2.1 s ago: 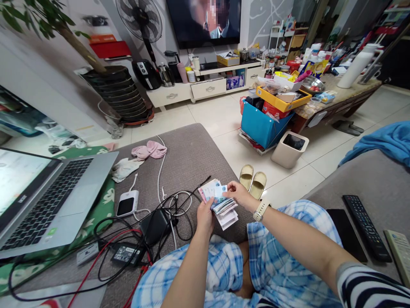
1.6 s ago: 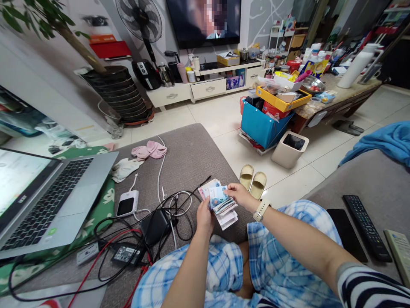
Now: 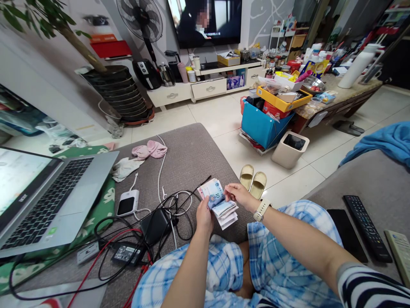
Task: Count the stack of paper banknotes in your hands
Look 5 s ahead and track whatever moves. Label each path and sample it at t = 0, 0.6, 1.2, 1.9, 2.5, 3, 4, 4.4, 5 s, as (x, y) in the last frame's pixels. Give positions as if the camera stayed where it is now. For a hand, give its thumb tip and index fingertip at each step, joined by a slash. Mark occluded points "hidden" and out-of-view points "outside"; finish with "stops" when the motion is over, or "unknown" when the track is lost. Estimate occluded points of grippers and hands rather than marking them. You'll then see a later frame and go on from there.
right hand: (224, 187)/(225, 195) (222, 197)/(227, 190) (222, 194)/(228, 195) (222, 193)/(227, 195) (222, 192)/(228, 195) (225, 185)/(225, 196) (222, 194)/(228, 196) stops

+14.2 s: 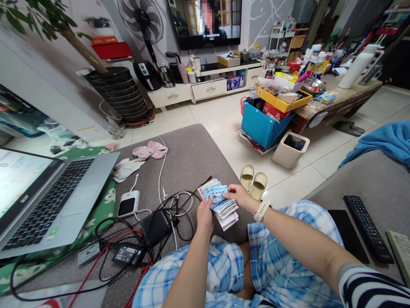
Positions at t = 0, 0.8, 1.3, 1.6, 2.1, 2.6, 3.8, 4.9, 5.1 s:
right hand: (222, 195)/(228, 196) (223, 193)/(227, 197) (223, 192)/(228, 197) (223, 192)/(228, 197) (223, 191)/(228, 197) (223, 191)/(227, 197) (225, 186)/(225, 197) (222, 195)/(226, 196) (222, 194)/(226, 196)

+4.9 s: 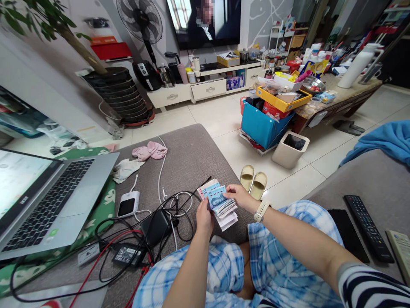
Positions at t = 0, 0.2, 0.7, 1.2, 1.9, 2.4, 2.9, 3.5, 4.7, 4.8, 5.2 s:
right hand: (222, 195)/(226, 196) (222, 195)/(226, 196) (222, 193)/(227, 197) (222, 192)/(227, 197) (225, 185)/(226, 197) (221, 198)/(227, 193) (222, 194)/(228, 196) stops

